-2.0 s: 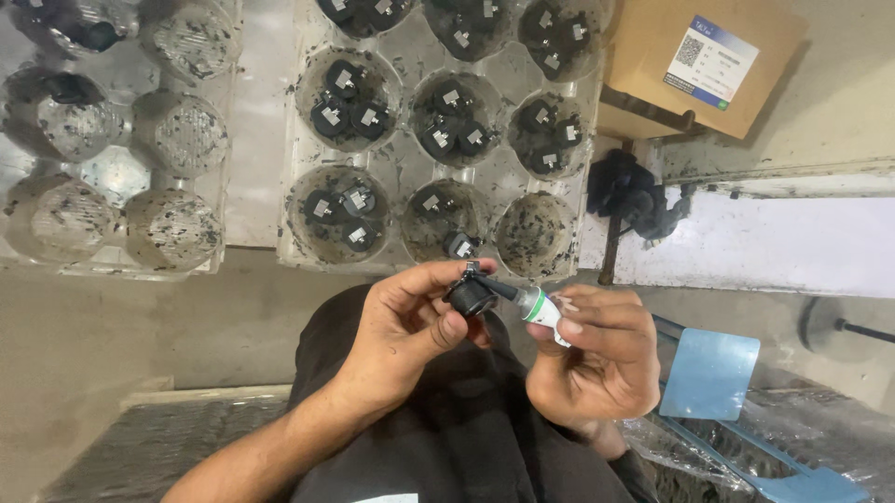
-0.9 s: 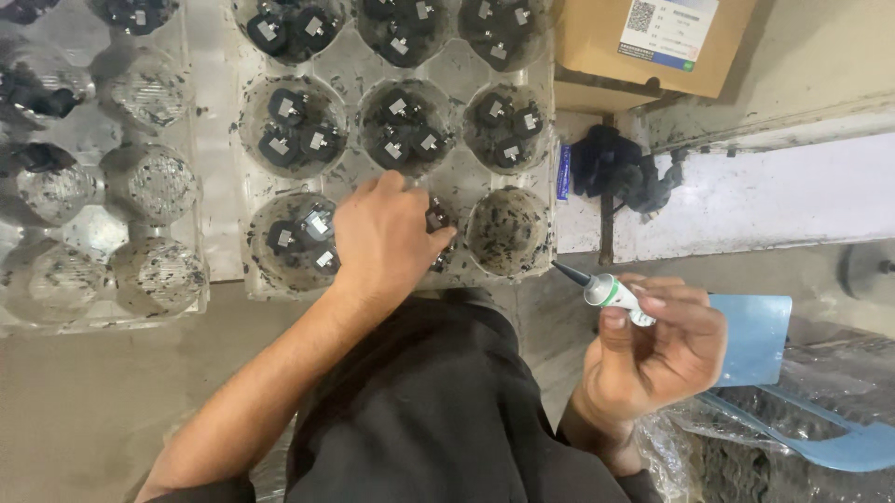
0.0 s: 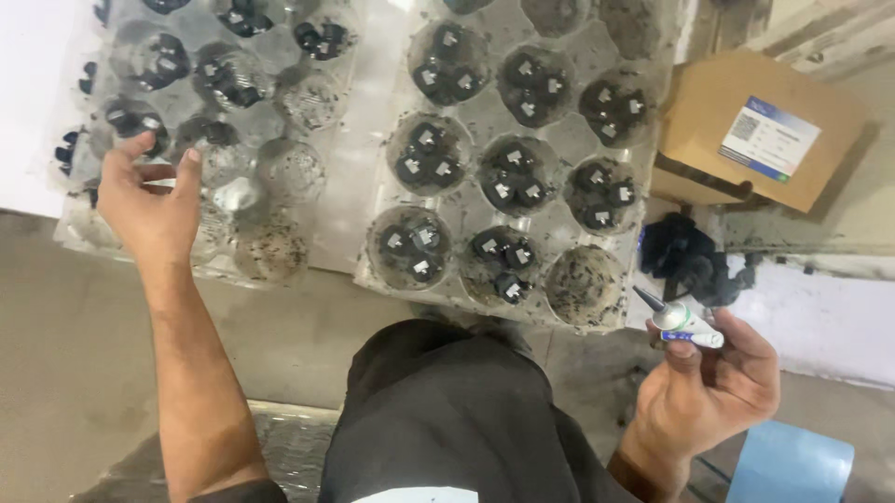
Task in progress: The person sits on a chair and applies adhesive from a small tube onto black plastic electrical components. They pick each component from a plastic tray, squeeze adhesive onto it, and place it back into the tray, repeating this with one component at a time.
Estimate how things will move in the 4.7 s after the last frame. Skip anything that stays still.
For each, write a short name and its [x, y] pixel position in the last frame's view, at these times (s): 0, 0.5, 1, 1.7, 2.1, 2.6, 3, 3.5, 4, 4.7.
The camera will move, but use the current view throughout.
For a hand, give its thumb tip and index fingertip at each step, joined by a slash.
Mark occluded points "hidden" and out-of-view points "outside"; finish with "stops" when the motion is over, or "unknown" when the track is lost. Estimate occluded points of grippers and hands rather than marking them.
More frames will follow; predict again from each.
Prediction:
small white adhesive tube with dark nozzle: [680, 321] [670, 315] [714, 342] [637, 376] [624, 372] [616, 368] [630, 365] [612, 347] [618, 346] [777, 338]
black plastic electrical component: [213, 133] [218, 134] [298, 173] [550, 315] [546, 317] [534, 313] [542, 324] [545, 323] [546, 322] [573, 279]
left hand: [202, 150]/[161, 130] [240, 118]/[206, 104] [324, 171]/[285, 136] [548, 330]/[558, 283] [545, 338]/[555, 284] [534, 336]/[541, 278] [543, 353]/[553, 294] [537, 347]/[553, 300] [535, 340]/[556, 301] [557, 291]/[575, 262]
right hand: [675, 330]/[720, 319] [681, 330]/[696, 318] [753, 375]/[724, 345] [625, 378]/[671, 388] [622, 369]/[656, 379] [610, 365]/[644, 377] [620, 371]/[666, 381] [609, 347]/[645, 363] [617, 342]/[652, 351] [782, 348]/[809, 348]

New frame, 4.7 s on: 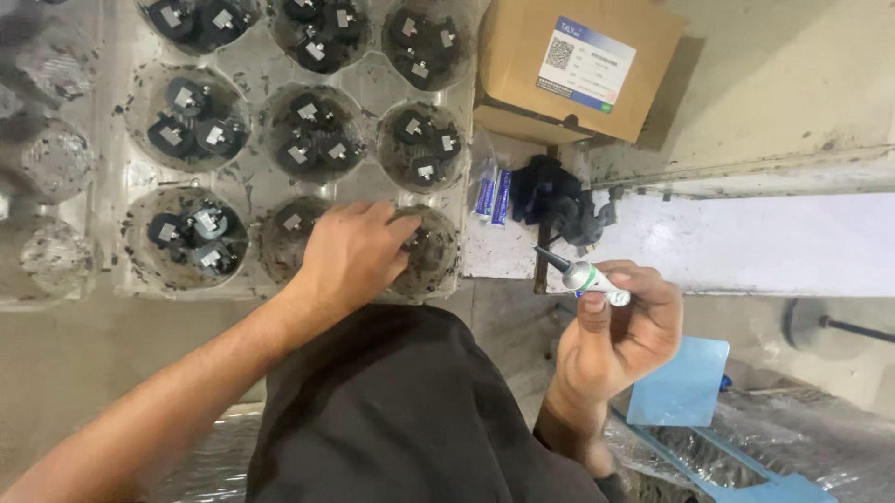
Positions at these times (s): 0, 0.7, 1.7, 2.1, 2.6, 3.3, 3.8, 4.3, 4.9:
small white adhesive tube with dark nozzle: [586, 278] [512, 214] [383, 241] [405, 318] [454, 344] [432, 333] [419, 329] [432, 329] [426, 328]
black plastic electrical component: hidden outside outside [274, 260] [340, 279] [335, 288] [327, 284] [350, 310] [342, 312]
left hand: [402, 255]/[415, 222] outside outside [320, 282]/[279, 215] [356, 295]/[350, 241] [355, 310]/[351, 245] [354, 315]/[350, 246] [360, 334]/[382, 277] [349, 335]/[381, 281]
right hand: [588, 289]/[615, 284] [523, 225]/[541, 215] [392, 259]/[408, 238] [388, 322]/[428, 332] [443, 348]/[477, 361] [434, 326]/[455, 351] [433, 327]/[443, 344] [430, 322]/[462, 343] [429, 322]/[448, 343]

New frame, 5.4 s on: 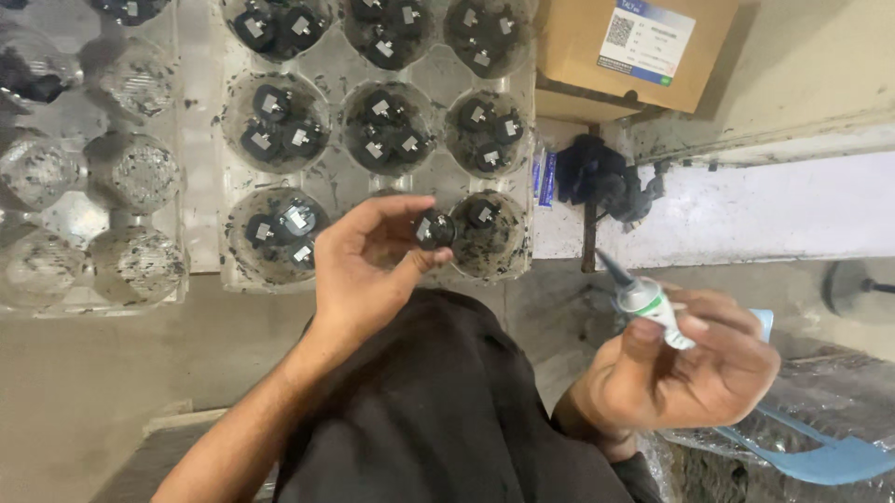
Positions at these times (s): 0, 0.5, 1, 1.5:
small white adhesive tube with dark nozzle: [646, 300] [652, 302] [618, 280] [527, 235]
black plastic electrical component: [432, 229] [466, 257] [465, 250] [435, 254]
left hand: [435, 252]/[430, 206] [469, 275]/[444, 247] [474, 270]/[446, 244] [266, 246]/[250, 220]
right hand: [637, 310]/[682, 320] [656, 317]/[701, 320] [619, 293]/[667, 293] [532, 244]/[577, 229]

